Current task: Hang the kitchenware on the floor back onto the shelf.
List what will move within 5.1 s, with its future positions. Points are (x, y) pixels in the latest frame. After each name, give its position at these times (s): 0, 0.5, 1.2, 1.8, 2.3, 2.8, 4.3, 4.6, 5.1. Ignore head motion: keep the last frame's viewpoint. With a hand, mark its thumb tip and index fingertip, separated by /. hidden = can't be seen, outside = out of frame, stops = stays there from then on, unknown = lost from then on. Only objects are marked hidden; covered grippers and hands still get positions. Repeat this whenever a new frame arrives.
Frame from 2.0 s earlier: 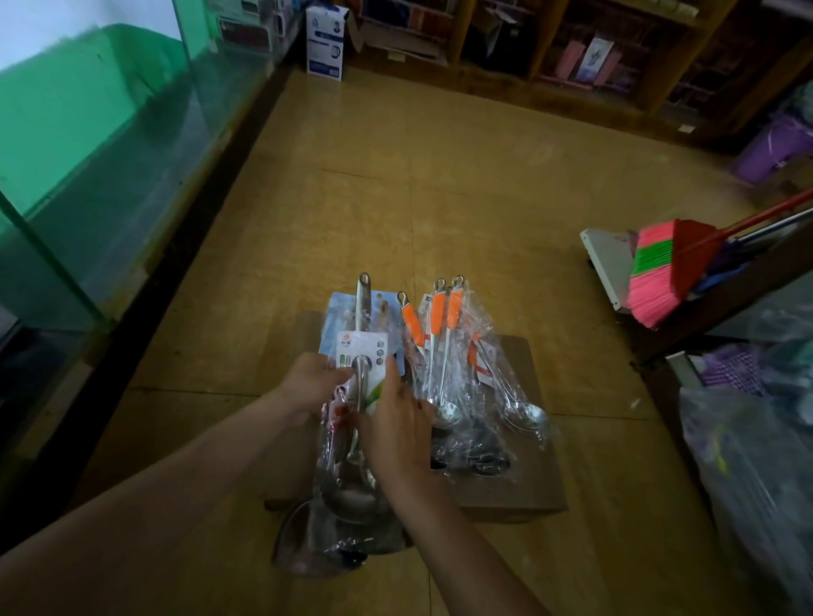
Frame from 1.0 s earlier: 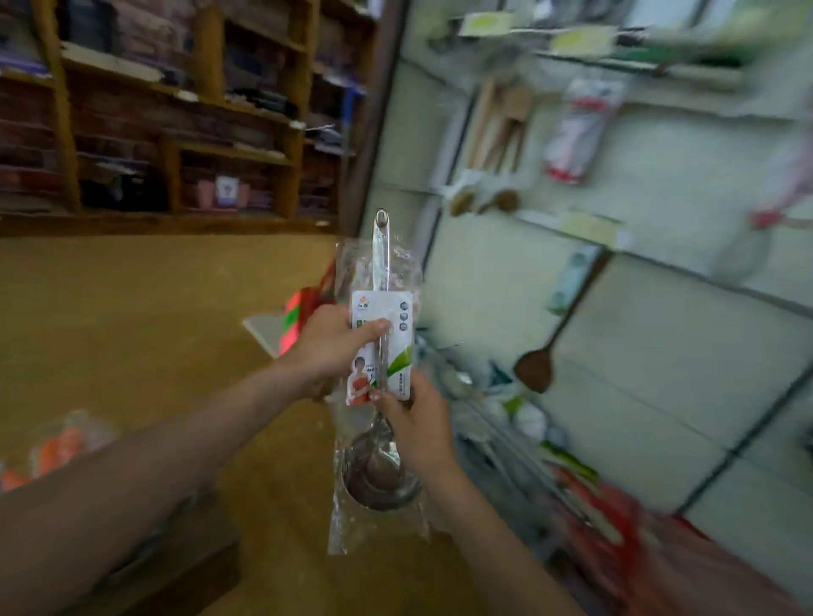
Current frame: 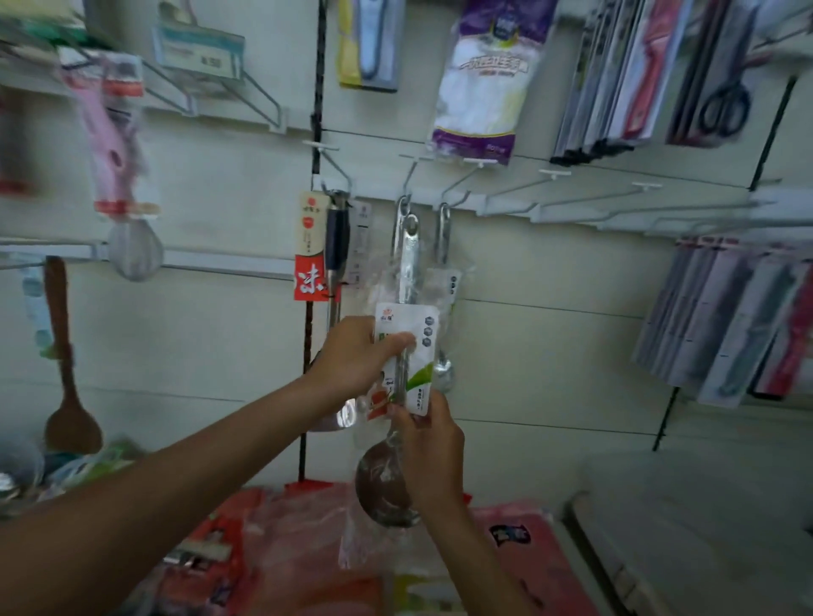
large steel ladle with white label: (401, 371) (474, 306) (470, 320) (465, 306) (464, 300) (474, 287) stops
left hand: (407, 334)/(409, 342) (456, 289)/(454, 293) (456, 297)/(452, 305) (451, 289)/(444, 292) (447, 288)/(438, 286) (459, 335)/(447, 306) unknown
right hand: (393, 406)/(403, 395) (442, 359)/(452, 356) (441, 363)/(448, 359) (439, 343)/(446, 339) (437, 334)/(444, 333) (445, 350)/(476, 328) unknown

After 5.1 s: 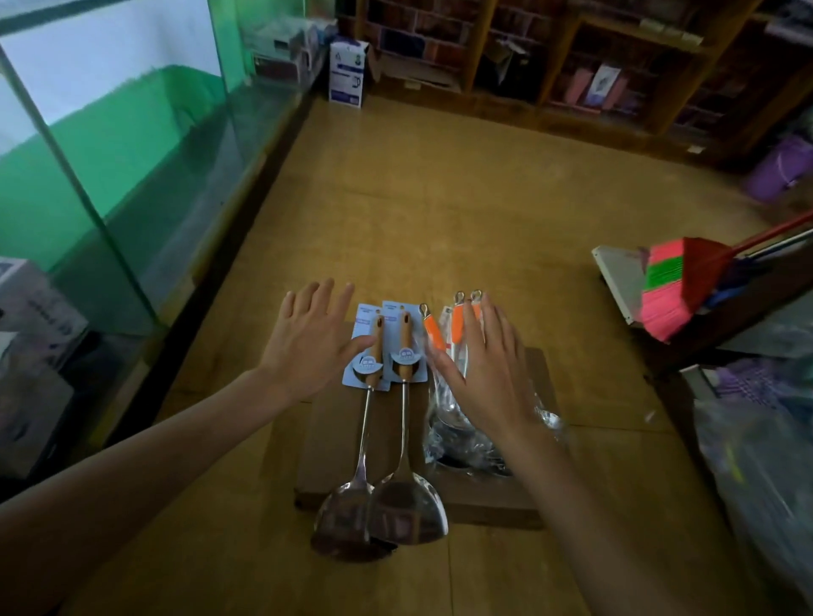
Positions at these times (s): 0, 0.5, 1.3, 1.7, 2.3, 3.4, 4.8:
orange-handled ladle in plastic wrap: (476, 343) (476, 343) (469, 366) (502, 350) outside hidden hidden
left hand: (373, 333)/(344, 286) (434, 348)/(416, 321) (465, 357)/(460, 367) (510, 328)/(508, 342) outside unknown
right hand: (436, 345)/(470, 301) (448, 371)/(476, 346) (478, 373)/(476, 375) (516, 366)/(515, 370) outside unknown

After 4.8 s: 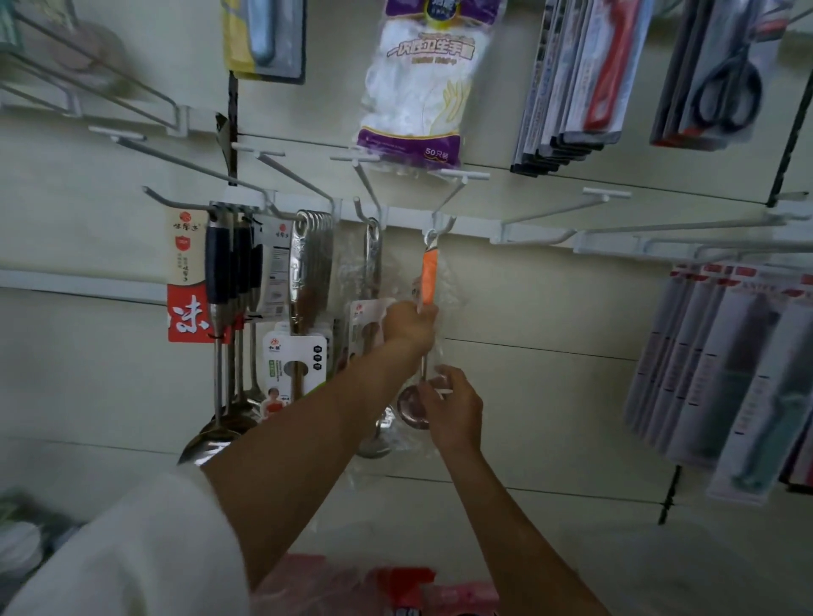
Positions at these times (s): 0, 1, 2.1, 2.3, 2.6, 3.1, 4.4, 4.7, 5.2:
orange-handled ladle in plastic wrap: hidden hidden hidden hidden hidden hidden outside (287, 391) (415, 367)

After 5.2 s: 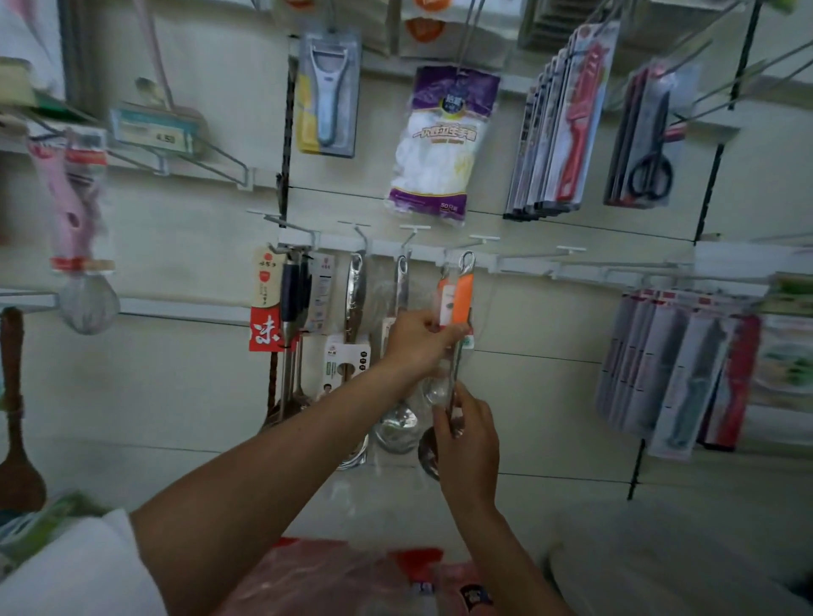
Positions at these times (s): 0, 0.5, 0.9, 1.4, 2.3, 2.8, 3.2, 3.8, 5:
orange-handled ladle in plastic wrap: (453, 363) (450, 361) (441, 342) (439, 336) stops
left hand: (465, 326)/(459, 329) (461, 326)/(454, 329) (451, 314)/(444, 318) (449, 347)/(433, 337) unknown
right hand: (440, 404)/(449, 381) (442, 395)/(450, 371) (439, 375)/(444, 356) (428, 388)/(448, 367) outside unknown

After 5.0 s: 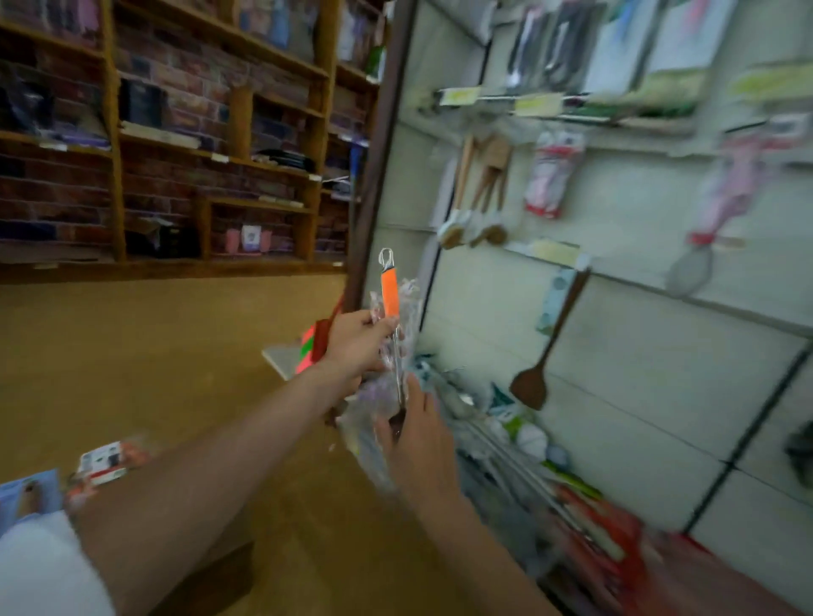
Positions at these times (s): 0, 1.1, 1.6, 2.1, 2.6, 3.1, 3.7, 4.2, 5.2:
orange-handled ladle in plastic wrap: (396, 349) outside outside outside outside outside outside stops
left hand: (396, 320)/(396, 331) outside outside outside outside outside outside (416, 359)/(386, 304) (53, 492)/(53, 459)
right hand: (379, 406)/(411, 370) outside outside outside outside outside outside (440, 363)/(468, 325) (97, 500)/(133, 458)

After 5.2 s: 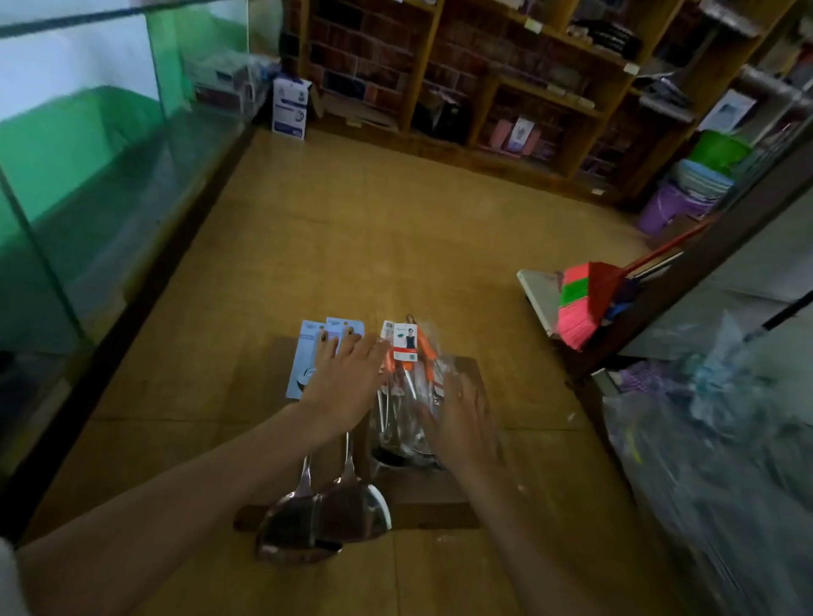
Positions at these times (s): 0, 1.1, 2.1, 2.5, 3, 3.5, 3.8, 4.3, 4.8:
orange-handled ladle in plastic wrap: (434, 378) (454, 361) hidden hidden hidden hidden hidden hidden hidden
left hand: (384, 370)/(386, 335) (461, 348)/(451, 353) unknown
right hand: (413, 397)/(441, 365) (452, 445)/(480, 400) unknown

